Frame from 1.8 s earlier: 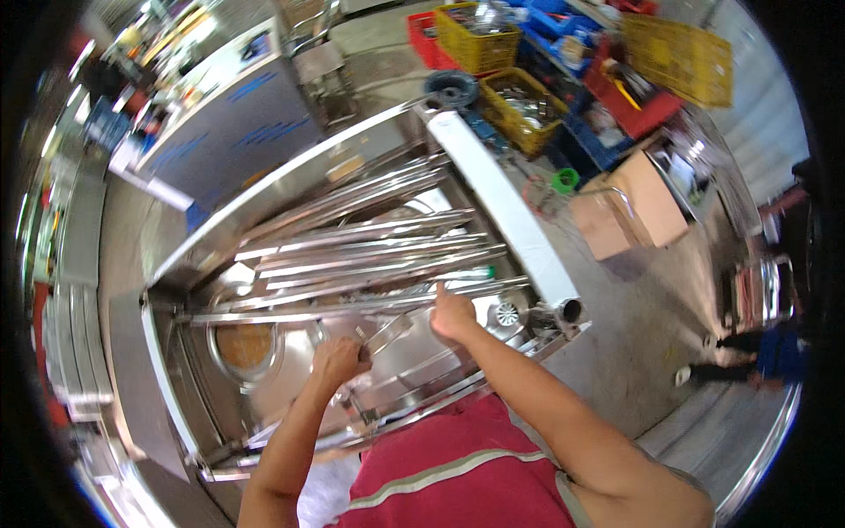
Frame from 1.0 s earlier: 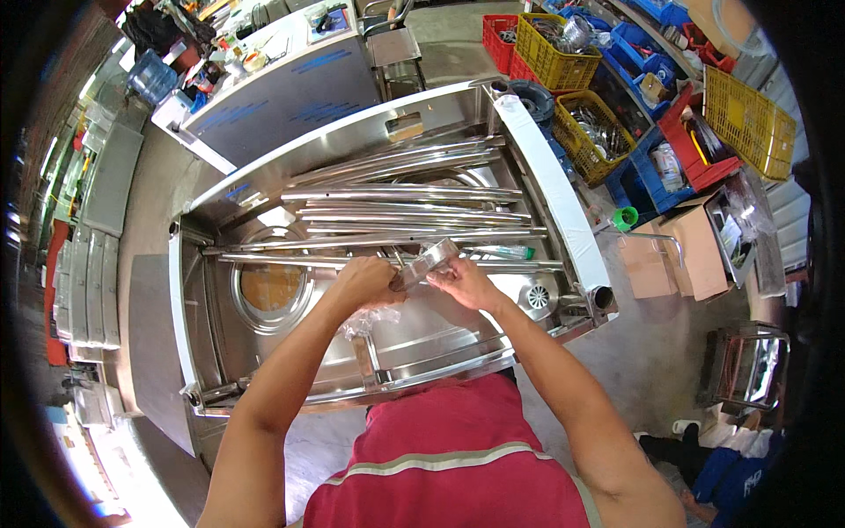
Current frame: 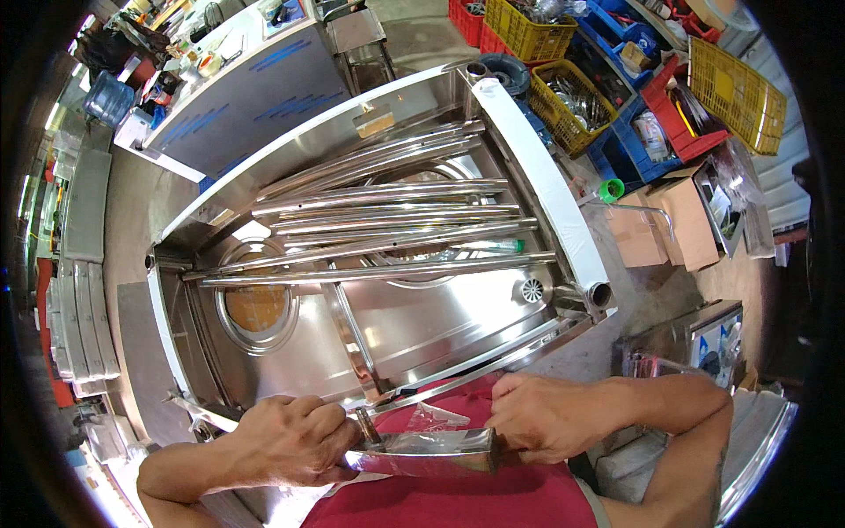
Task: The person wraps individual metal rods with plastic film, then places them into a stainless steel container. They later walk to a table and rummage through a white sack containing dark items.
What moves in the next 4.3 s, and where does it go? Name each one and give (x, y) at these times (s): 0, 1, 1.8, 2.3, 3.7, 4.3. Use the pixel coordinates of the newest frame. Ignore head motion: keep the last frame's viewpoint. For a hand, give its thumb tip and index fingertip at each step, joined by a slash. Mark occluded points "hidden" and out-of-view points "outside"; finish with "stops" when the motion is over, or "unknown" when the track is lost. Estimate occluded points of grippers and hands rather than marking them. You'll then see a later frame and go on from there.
flat rectangular steel bar: (330, 457) (310, 356) (310, 351) (373, 312) (369, 327) (369, 327)
clear plastic film: (438, 422) (426, 332) (611, 258) hidden (649, 372) (703, 364)
left hand: (351, 466)/(340, 432) (341, 382)/(327, 344) (339, 368)/(318, 336) (444, 316)/(422, 301) (600, 404)/(621, 369) (714, 355)/(709, 352)
right hand: (506, 466)/(517, 446) (479, 284)/(482, 306) (608, 228)/(595, 257) (481, 265)/(470, 267) (693, 354)/(677, 325) (715, 360)/(707, 340)

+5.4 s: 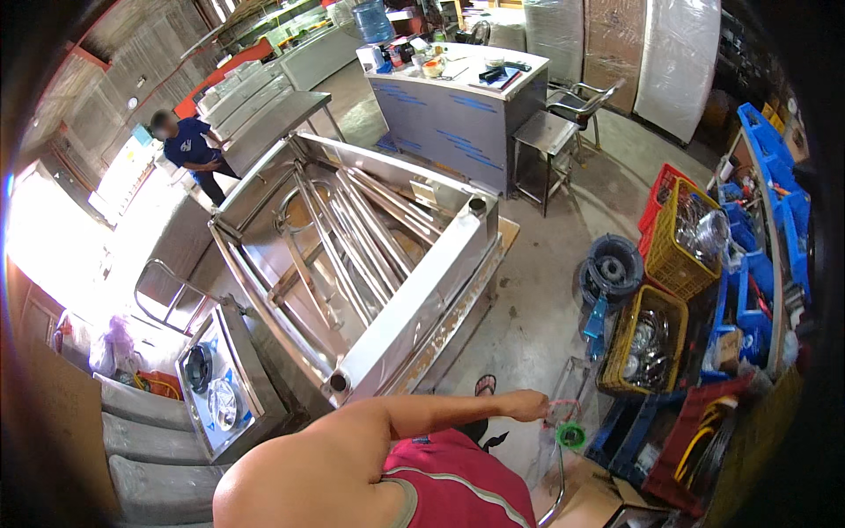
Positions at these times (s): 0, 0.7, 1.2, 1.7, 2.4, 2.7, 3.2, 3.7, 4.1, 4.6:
white woven sack: hidden hidden hidden (520, 90) (520, 90) (520, 90) (520, 90) (520, 90) (527, 70) (556, 27)
left hand: (549, 413)/(541, 408) (576, 213)/(577, 219) (518, 205)/(509, 210) (579, 135)/(574, 141) (607, 80)/(607, 86) (601, 80)/(600, 84) (576, 85)/(573, 89) (532, 98)/(524, 98) (523, 66)/(525, 69) (546, 9)/(546, 11)
right hand: (624, 499)/(630, 497) (607, 318)/(609, 317) (643, 242)/(643, 242) (639, 211)/(638, 215) (672, 123)/(672, 125) (681, 136)/(682, 138) (649, 84)/(649, 86) (617, 61)/(619, 64) (585, 51)/(585, 53) (556, 35)/(551, 33)

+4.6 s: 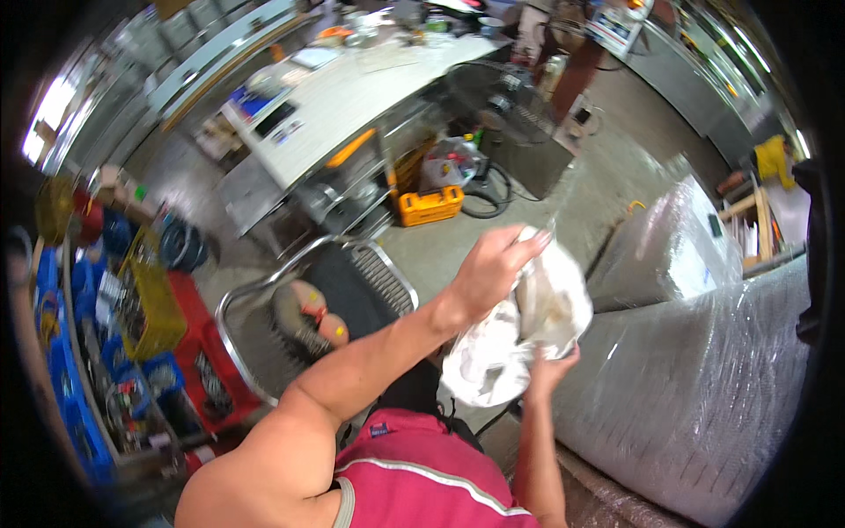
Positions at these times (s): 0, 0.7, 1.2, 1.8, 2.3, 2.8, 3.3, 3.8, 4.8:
white woven sack: (518, 323) (86, 471) (39, 290) (74, 139) (149, 144) (185, 154) (200, 158) (192, 137) (209, 157)

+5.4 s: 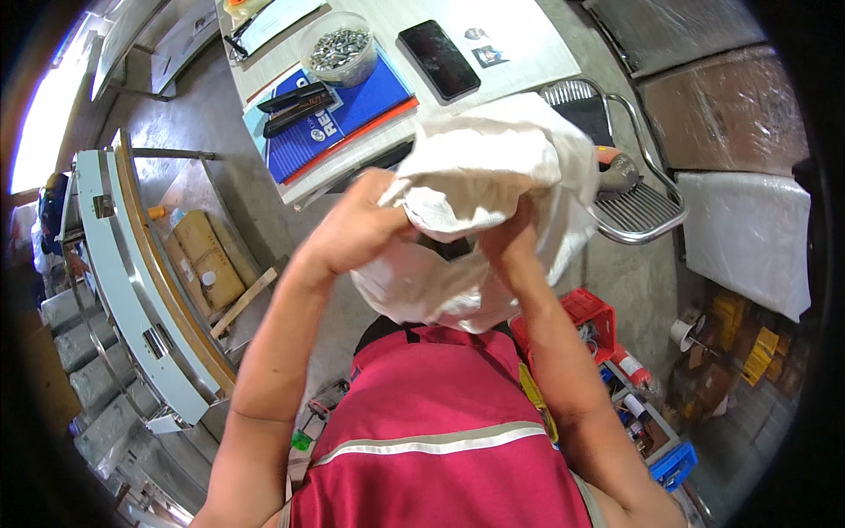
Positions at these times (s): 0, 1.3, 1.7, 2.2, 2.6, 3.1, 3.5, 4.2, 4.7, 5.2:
white woven sack: (475, 211) (448, 200) (457, 185) (458, 190) (436, 176) (441, 190) (438, 185) (433, 170) (389, 206) (393, 205)
left hand: (428, 208)/(434, 201) (441, 204)/(446, 200) (454, 212)/(451, 185) (445, 202)/(438, 176) (420, 167)/(410, 145) (463, 206)/(454, 182) (420, 180)/(410, 160) (428, 165)/(415, 150) (359, 189)/(347, 176) (387, 184)/(374, 172)
right hand: (477, 202)/(485, 172) (486, 160)/(495, 163) (501, 152)/(505, 155) (497, 152)/(504, 155) (480, 139)/(485, 139) (480, 152)/(486, 155) (483, 154)/(487, 154) (476, 137)/(482, 138) (420, 175)/(424, 169) (422, 174)/(431, 174)

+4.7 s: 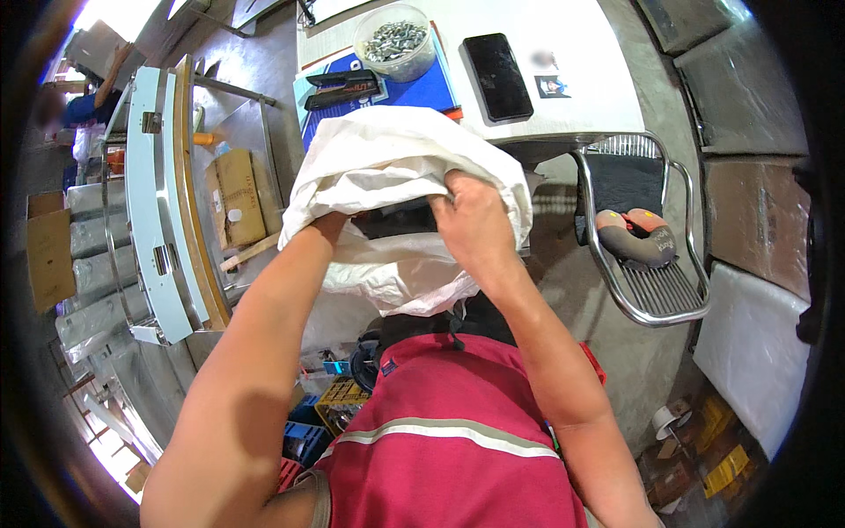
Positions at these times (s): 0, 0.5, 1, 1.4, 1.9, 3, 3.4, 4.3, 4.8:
white woven sack: (407, 209) (413, 209) (429, 213) (436, 206) (432, 222) (447, 206) (463, 208) (476, 204) (497, 193)
clear plastic bag of metal parts: hidden hidden (403, 230) (189, 243) (264, 62) (335, 22) stops
left hand: (388, 181)/(382, 165) (418, 184)/(411, 169) (366, 236)/(387, 229) (174, 262)/(181, 235) (229, 85)/(244, 66) unknown
right hand: (437, 190)/(445, 185) (440, 189)/(451, 192) (479, 159)/(486, 163) (491, 145)/(495, 150) (497, 182)/(508, 185) (498, 188)/(508, 191) (512, 198)/(518, 200) (529, 177)/(528, 171) (543, 179)/(551, 186)

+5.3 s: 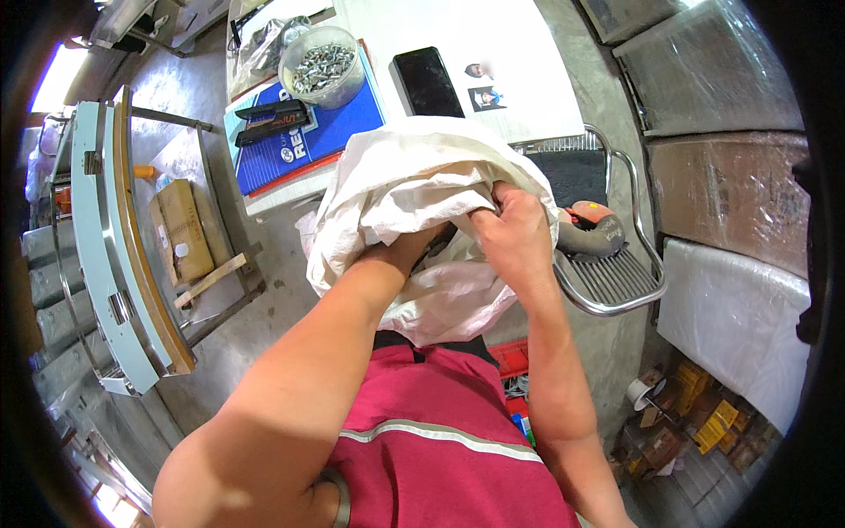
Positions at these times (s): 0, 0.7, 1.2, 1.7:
white woven sack: (429, 227) (405, 230) (402, 222) (408, 230)
right hand: (475, 206)/(484, 209) (456, 213)/(457, 205) (453, 204)/(458, 200) (454, 206)/(461, 203)

